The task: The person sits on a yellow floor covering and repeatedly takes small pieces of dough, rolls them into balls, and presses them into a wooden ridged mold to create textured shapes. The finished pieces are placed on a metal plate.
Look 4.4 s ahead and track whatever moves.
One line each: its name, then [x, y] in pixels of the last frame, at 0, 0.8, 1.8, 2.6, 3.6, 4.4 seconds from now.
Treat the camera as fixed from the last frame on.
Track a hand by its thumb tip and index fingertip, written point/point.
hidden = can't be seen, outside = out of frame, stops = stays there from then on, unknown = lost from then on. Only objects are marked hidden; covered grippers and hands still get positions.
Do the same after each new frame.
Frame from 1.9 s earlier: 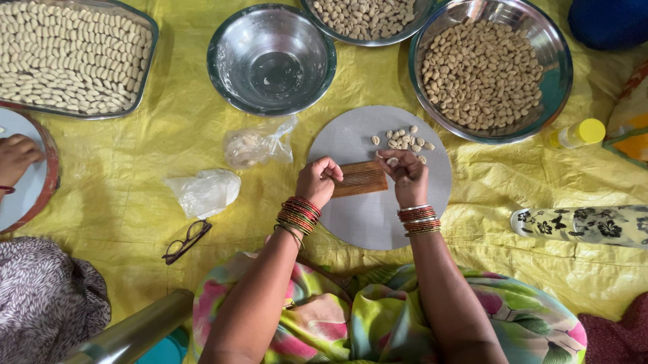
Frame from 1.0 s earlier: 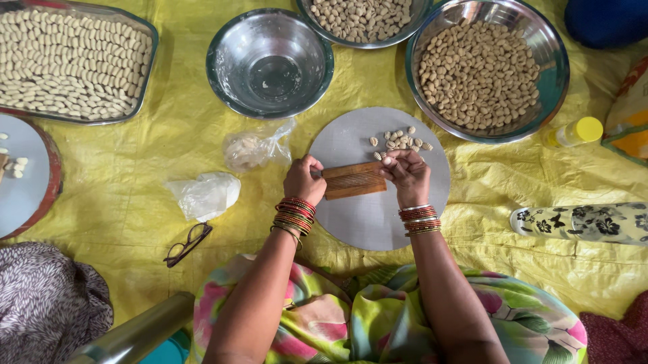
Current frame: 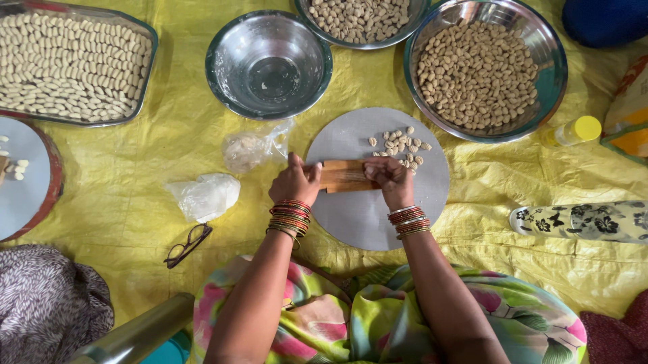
small dough piece: [371, 170] [371, 167] [359, 175] [356, 178] [365, 176] [371, 177]
left hand: [319, 164]/[300, 165] [331, 164]/[319, 182] [338, 167]/[321, 181] [341, 170]/[321, 183] stops
right hand: [369, 170]/[369, 162] [376, 169]/[379, 158] [363, 177]/[360, 171] [363, 177]/[362, 173] [374, 176]/[371, 172] [382, 177]/[378, 174]

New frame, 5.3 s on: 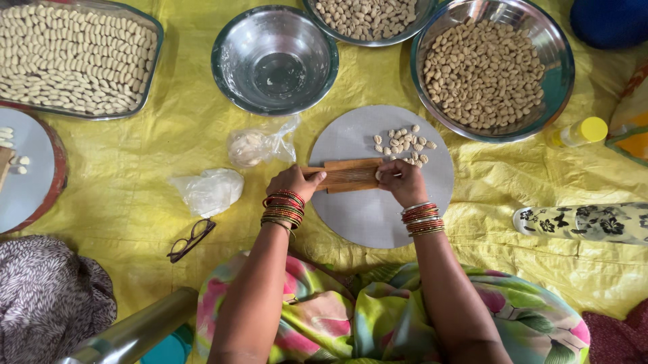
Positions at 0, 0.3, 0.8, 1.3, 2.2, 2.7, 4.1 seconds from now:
small dough piece: [380, 175] [402, 161] [405, 162] [405, 162] [405, 162] hidden hidden
small dough piece: hidden hidden hidden hidden [355, 179] [383, 160] [400, 157]
left hand: [325, 176]/[299, 180] [318, 174]/[298, 170] [341, 178]/[353, 159] [351, 175]/[360, 173] [349, 176]/[350, 182] [349, 180]/[349, 181] [324, 167]/[317, 166]
right hand: [382, 175]/[381, 170] [414, 158]/[411, 153] [349, 189]/[348, 172] [355, 182]/[354, 170] [356, 183]/[356, 175] [385, 160]/[388, 153] [401, 153]/[398, 150]

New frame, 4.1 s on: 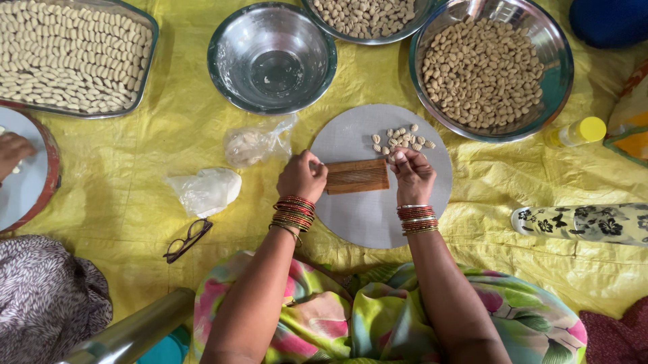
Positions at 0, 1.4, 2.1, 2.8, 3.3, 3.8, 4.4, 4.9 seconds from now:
small dough piece: [399, 156] [362, 171] [360, 176] [366, 175] [370, 175] [374, 172] [366, 173] [373, 171]
left hand: [323, 166]/[316, 165] [337, 162]/[318, 177] [339, 164]/[319, 175] [339, 166]/[318, 176] [339, 166]/[318, 176] [327, 168]/[307, 178] [316, 168]/[300, 167] [326, 169]/[316, 172]
right hand: [399, 152]/[397, 150] [364, 171]/[360, 166] [364, 175]/[364, 171] [372, 177]/[371, 171] [379, 177]/[377, 172] [382, 172]/[376, 170] [358, 183]/[360, 164] [370, 174]/[373, 166]

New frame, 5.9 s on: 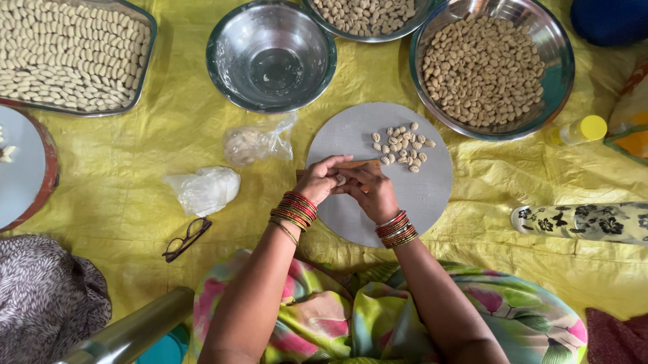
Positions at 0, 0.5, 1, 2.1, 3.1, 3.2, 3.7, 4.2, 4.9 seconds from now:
small dough piece: hidden hidden [362, 180] [373, 165] [373, 168] [372, 169] [361, 174] [356, 177] [362, 177]
left hand: [342, 178]/[352, 159] [344, 181]/[345, 182] [341, 181]/[344, 180] [314, 155]/[317, 163] [331, 154]/[312, 170] [333, 156]/[311, 176] stops
right hand: [344, 188]/[342, 170] [347, 185]/[346, 176] [355, 180]/[356, 174] [374, 165]/[373, 162] [373, 168]/[370, 164] [375, 169]/[372, 164] [366, 175]/[362, 168] [362, 177]/[361, 173] [369, 177]/[366, 173]

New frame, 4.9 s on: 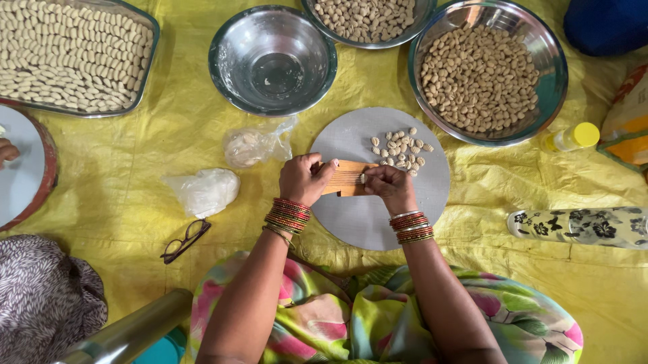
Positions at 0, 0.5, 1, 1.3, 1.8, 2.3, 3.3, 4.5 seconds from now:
small dough piece: [363, 179] [368, 178] [372, 180] [377, 179] [376, 178] [397, 165] [398, 163] hidden
left hand: [337, 160]/[314, 177] [336, 160]/[313, 177] [334, 160]/[311, 177] [324, 163]/[302, 176] [312, 169]/[298, 177] [331, 170]/[319, 177] [349, 178]/[356, 176] [348, 180]/[348, 184]
right hand: [370, 179]/[367, 174] [374, 179]/[373, 175] [380, 181]/[377, 176] [386, 182]/[379, 177] [376, 179]/[379, 174] [402, 166]/[402, 158] [352, 188]/[353, 176] [372, 172]/[374, 163]

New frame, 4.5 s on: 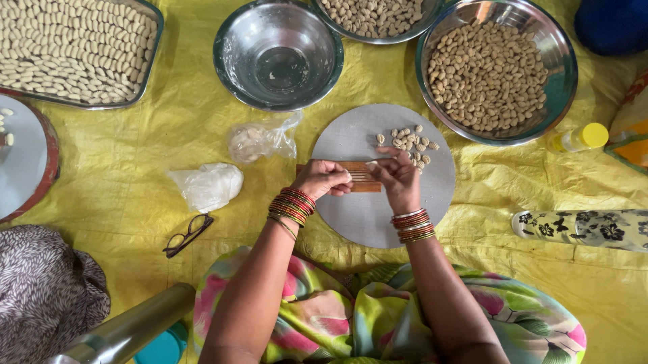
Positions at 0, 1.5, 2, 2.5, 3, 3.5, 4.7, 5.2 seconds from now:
small dough piece: [372, 164] [360, 176] [370, 170] [371, 165] [357, 169] [359, 169] [369, 170] [370, 169]
left hand: [348, 175]/[348, 179] [316, 164]/[327, 168] [315, 169]/[291, 148] [335, 154]/[321, 153] [337, 157]/[332, 152] [336, 158]/[330, 153] [336, 159]/[331, 154] [333, 157]/[326, 150]
right hand: [373, 167]/[375, 158] [361, 177]/[358, 168] [372, 169]/[366, 162] [371, 165]/[371, 162] [357, 170]/[359, 165] [363, 169]/[364, 165] [378, 171]/[378, 168] [379, 172]/[377, 168]

